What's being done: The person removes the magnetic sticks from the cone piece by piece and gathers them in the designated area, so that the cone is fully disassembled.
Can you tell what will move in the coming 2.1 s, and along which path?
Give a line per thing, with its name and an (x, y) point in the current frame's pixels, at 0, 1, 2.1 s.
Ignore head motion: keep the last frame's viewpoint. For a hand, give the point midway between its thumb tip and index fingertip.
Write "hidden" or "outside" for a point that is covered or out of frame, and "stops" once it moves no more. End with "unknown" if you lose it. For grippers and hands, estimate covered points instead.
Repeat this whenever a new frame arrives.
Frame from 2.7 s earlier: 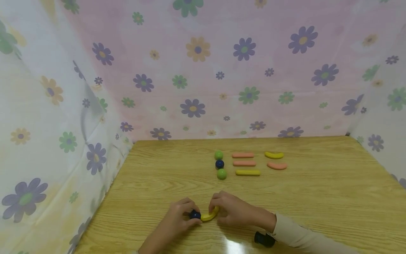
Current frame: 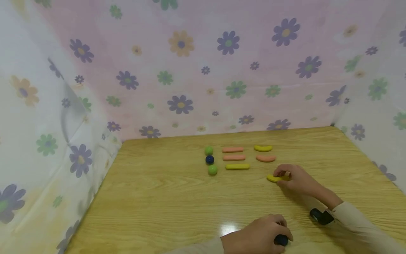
dark blue magnetic ball: (281, 240) (211, 191) (194, 152)
curved yellow magnetic stick: (277, 179) (270, 169) (268, 170)
left hand: (294, 246) (219, 193) (200, 152)
right hand: (280, 180) (274, 170) (275, 168)

